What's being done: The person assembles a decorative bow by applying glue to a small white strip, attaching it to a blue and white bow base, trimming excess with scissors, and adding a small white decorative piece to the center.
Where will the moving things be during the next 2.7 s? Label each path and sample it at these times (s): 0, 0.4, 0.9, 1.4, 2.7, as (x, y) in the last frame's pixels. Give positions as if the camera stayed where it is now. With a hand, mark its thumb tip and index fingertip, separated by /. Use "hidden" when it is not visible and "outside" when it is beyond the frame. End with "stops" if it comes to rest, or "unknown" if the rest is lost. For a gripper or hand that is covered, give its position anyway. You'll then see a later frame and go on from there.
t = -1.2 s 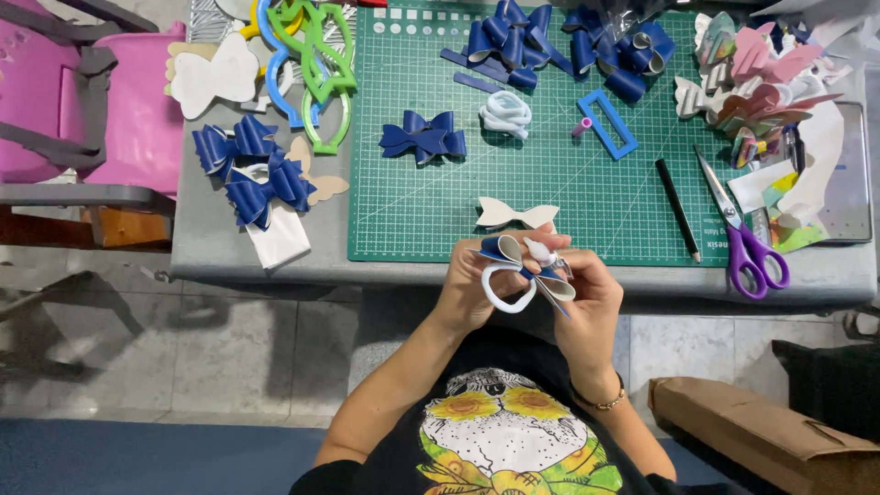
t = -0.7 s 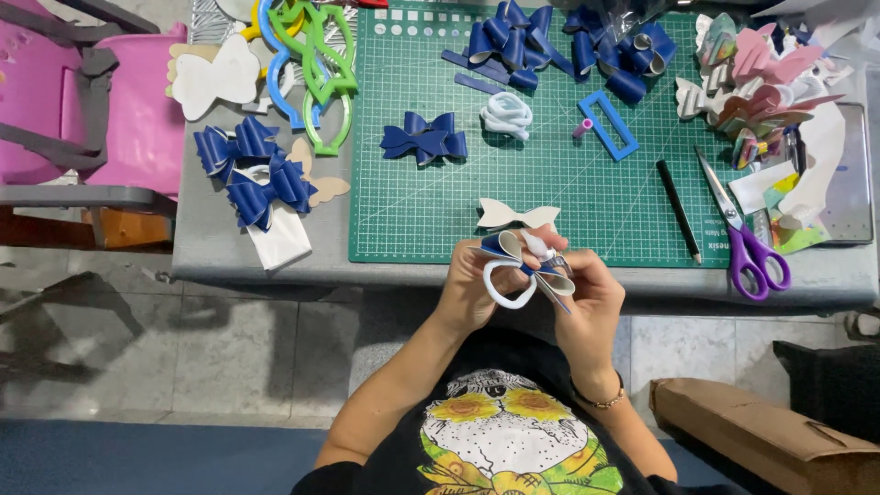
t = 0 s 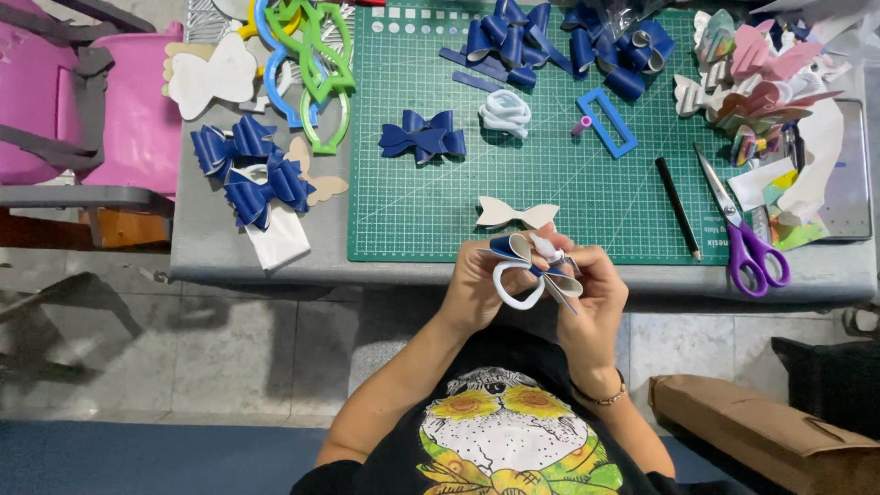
small glue tube with white nozzle: (550, 252) (552, 253) (551, 250) (555, 255) (567, 264)
left hand: (539, 275)/(543, 266) (544, 277)/(547, 268) (550, 278)/(553, 269) (551, 283)/(553, 273) (549, 287)/(565, 273)

